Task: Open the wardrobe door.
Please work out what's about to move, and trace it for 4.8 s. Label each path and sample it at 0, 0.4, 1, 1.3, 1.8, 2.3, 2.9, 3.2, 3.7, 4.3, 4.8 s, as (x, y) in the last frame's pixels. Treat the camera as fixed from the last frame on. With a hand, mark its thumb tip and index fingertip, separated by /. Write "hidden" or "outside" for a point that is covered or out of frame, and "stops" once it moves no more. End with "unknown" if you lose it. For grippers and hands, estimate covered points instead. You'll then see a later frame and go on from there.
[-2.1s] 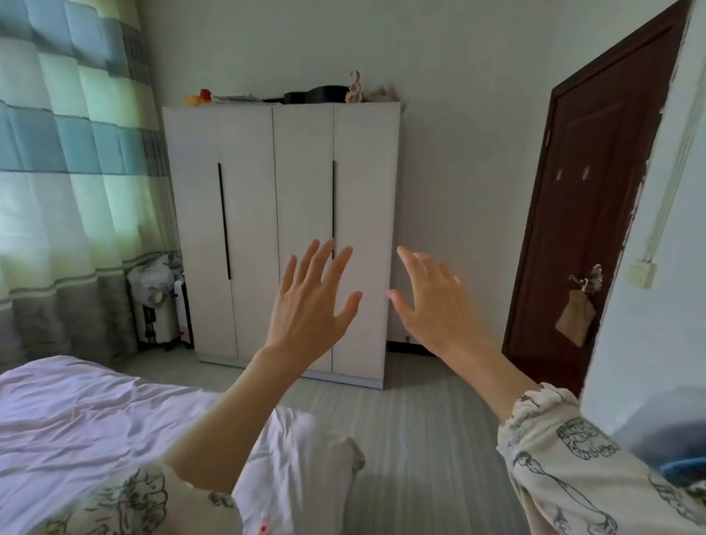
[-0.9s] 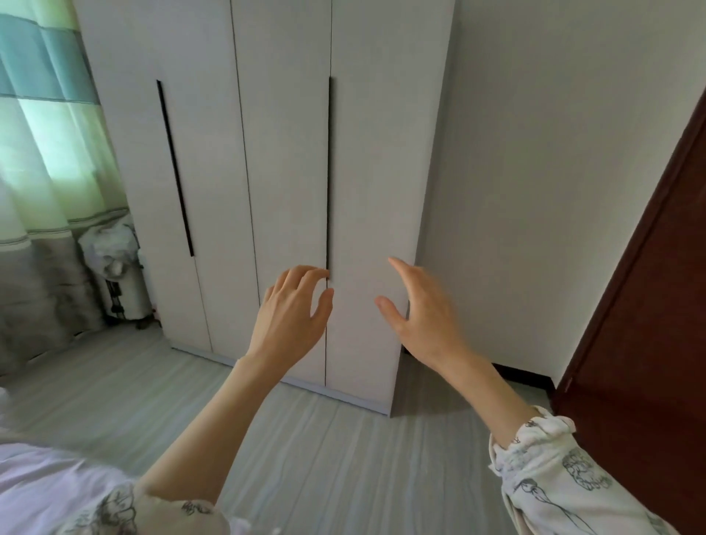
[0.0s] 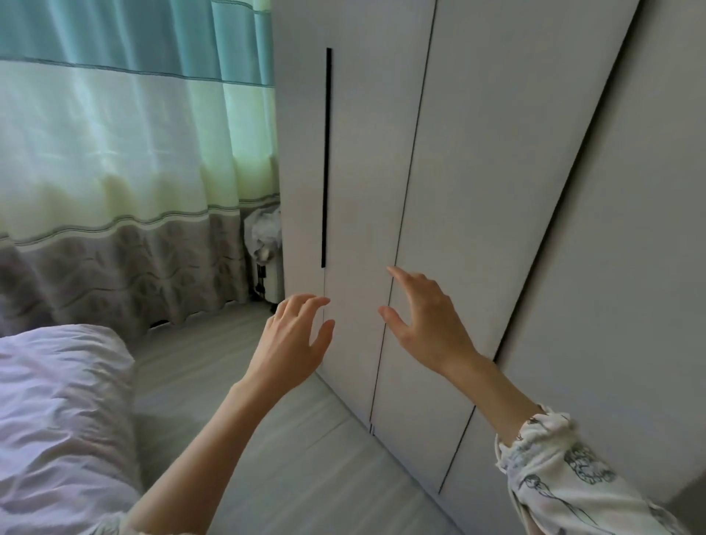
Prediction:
pale wardrobe door with long black handle: (302, 176) (302, 176) (302, 176) (302, 176) (313, 155) (294, 153) (261, 161) (251, 156) (255, 157) (272, 146) (272, 146)
plain pale wardrobe door: (366, 199) (366, 199) (366, 199) (366, 199) (366, 199) (366, 199) (366, 199) (366, 199) (366, 199) (366, 199) (404, 153)
left hand: (331, 319)/(326, 296) (311, 239)/(309, 228) (305, 174)/(307, 169) (315, 158)/(317, 152) (322, 157)/(326, 149) (283, 158)/(287, 147) (216, 154)/(222, 143) (192, 153)/(198, 141) (181, 152)/(186, 145) (257, 157)/(264, 151) (324, 149)/(328, 132)
right hand: (379, 304)/(387, 262) (340, 223)/(344, 198) (331, 169)/(334, 151) (336, 177)/(341, 152) (342, 177)/(340, 150) (292, 176)/(300, 164) (224, 172)/(229, 161) (199, 168)/(206, 157) (191, 163)/(202, 156) (282, 156)/(294, 149) (334, 167)/(342, 149)

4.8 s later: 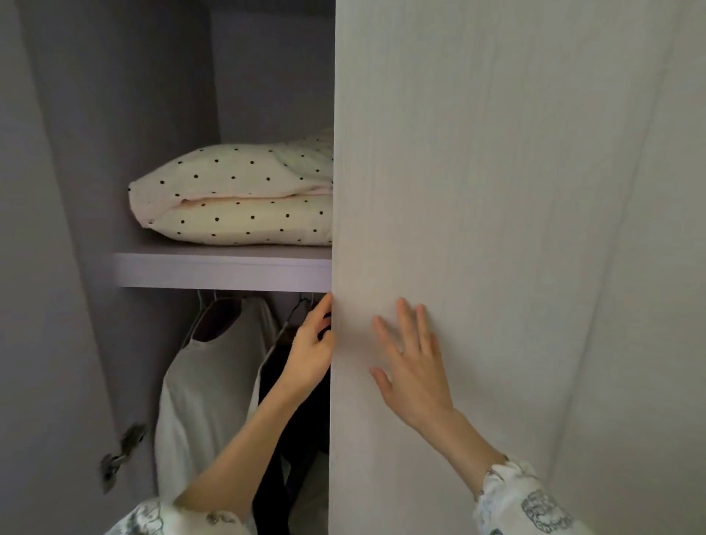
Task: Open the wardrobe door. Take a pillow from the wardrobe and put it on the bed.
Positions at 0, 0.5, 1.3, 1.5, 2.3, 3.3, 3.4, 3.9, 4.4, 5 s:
plain pale wardrobe door: (469, 287) (467, 331) (645, 515) outside outside hidden hidden hidden hidden (461, 286)
cream polka-dot pillow: (259, 170) (259, 170) (259, 170) (259, 170) (259, 170) (259, 170) (313, 156) (316, 151) (309, 132) (274, 108)
left hand: (335, 331)/(344, 288) (321, 384)/(341, 326) outside outside outside (312, 190)/(315, 165) (310, 187)/(313, 156) (291, 153)/(301, 125) (264, 150)/(281, 109) (220, 123)/(248, 72)
right hand: (375, 364)/(379, 315) (375, 409)/(387, 349) outside outside outside (342, 186)/(345, 164) (337, 182)/(341, 156) (342, 175)/(335, 139) (344, 119)/(334, 112) (361, 87)/(343, 69)

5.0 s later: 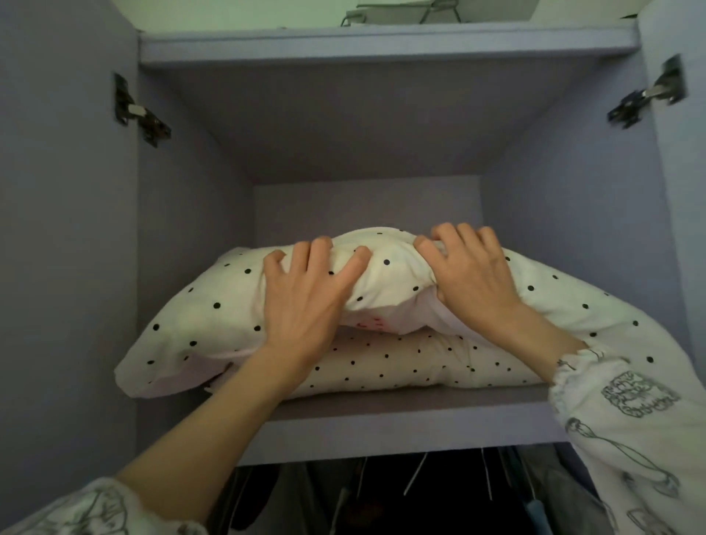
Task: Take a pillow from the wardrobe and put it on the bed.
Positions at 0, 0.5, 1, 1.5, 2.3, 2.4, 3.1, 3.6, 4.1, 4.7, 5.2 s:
cream polka-dot pillow: (386, 285) (407, 380) (423, 399) (412, 394) (423, 437) (429, 446) (450, 461) (438, 467) outside hidden hidden
left hand: (316, 295)/(348, 251) (366, 452)/(393, 363) (389, 527)/(403, 421) (391, 350)/(387, 313) (351, 403)/(309, 362) (360, 422)/(312, 381) (407, 408)/(360, 360) (392, 410)/(338, 353) outside/(352, 461) unknown
right hand: (451, 254)/(430, 240) (471, 436)/(454, 393) (456, 438)/(446, 381) (432, 400)/(443, 354) (442, 418)/(424, 372) (442, 406)/(431, 356) (492, 417)/(494, 373) (520, 453)/(569, 408) outside/(699, 529) unknown

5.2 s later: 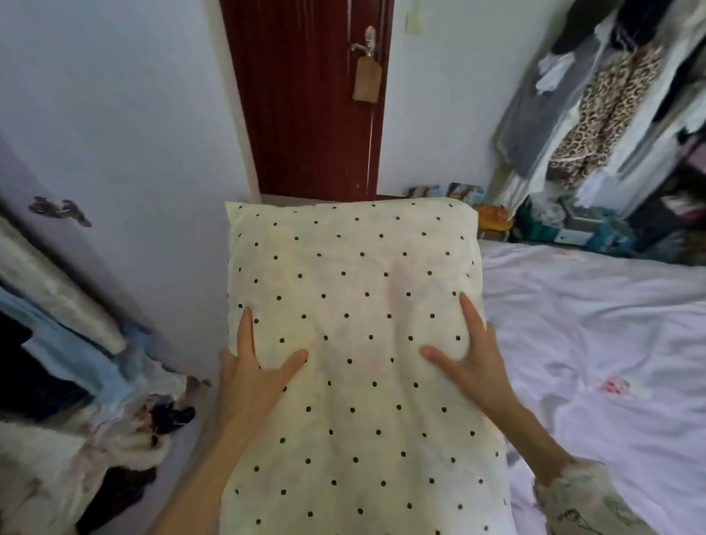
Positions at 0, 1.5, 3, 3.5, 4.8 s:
cream polka-dot pillow: (359, 370) (423, 103) (644, 99) outside outside
left hand: (306, 346)/(246, 303) (411, 81)/(397, 59) (658, 81)/(669, 68) outside outside
right hand: (417, 348)/(463, 288) (454, 93)/(484, 85) (676, 94)/outside outside outside

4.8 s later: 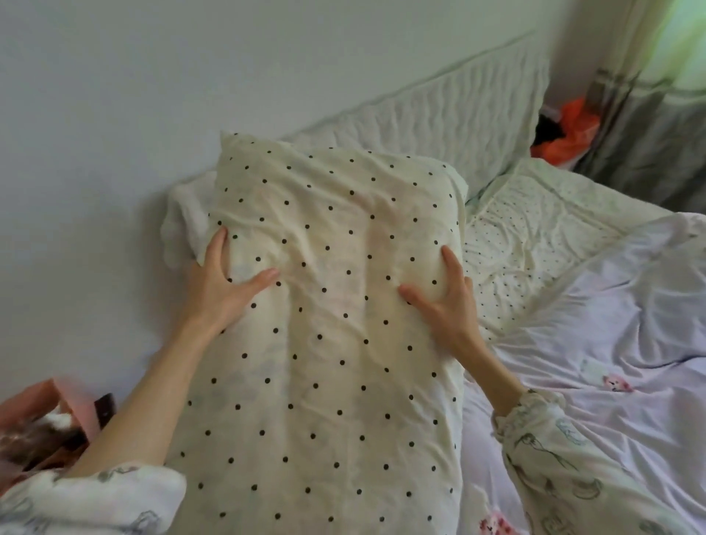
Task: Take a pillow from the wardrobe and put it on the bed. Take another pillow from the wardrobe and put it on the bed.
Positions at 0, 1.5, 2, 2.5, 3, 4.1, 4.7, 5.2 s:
cream polka-dot pillow: (329, 336) (392, 274) (392, 264) (390, 261) (387, 266) (388, 281) hidden hidden
left hand: (279, 268)/(221, 222) (397, 257)/(386, 240) (389, 248)/(383, 233) (366, 264)/(355, 249) (362, 269)/(356, 252) (434, 320)/(442, 309) outside unknown
right hand: (398, 283)/(444, 242) (433, 306)/(461, 307) (436, 287)/(461, 287) (398, 307)/(431, 309) (397, 320)/(428, 319) (497, 373)/(507, 374) outside unknown

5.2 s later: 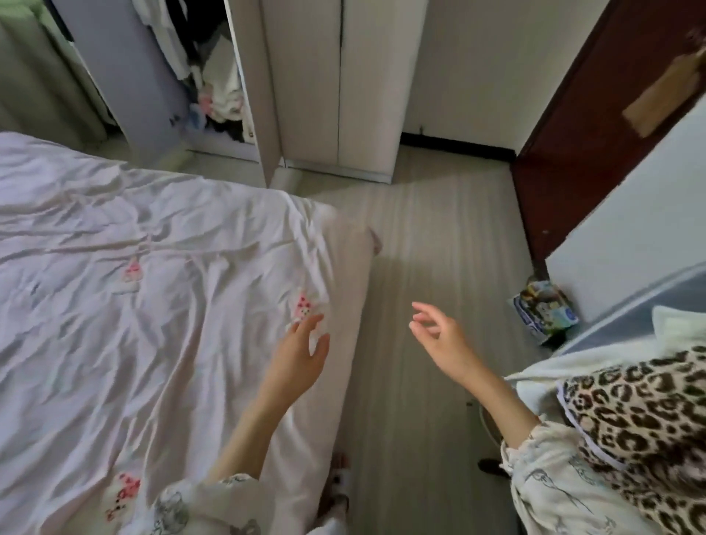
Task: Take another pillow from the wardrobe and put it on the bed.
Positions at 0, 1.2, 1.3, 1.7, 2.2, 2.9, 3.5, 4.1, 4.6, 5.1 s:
left hand: (325, 333)/(321, 314) (386, 68)/(381, 65) (375, 59)/(370, 56) (322, 31)/(316, 29) (236, 17)/(227, 15) outside outside outside outside outside
right hand: (410, 323)/(410, 304) (424, 63)/(422, 59) (410, 52)/(407, 49) (350, 19)/(345, 16) (256, 6)/(247, 4) outside outside outside outside outside

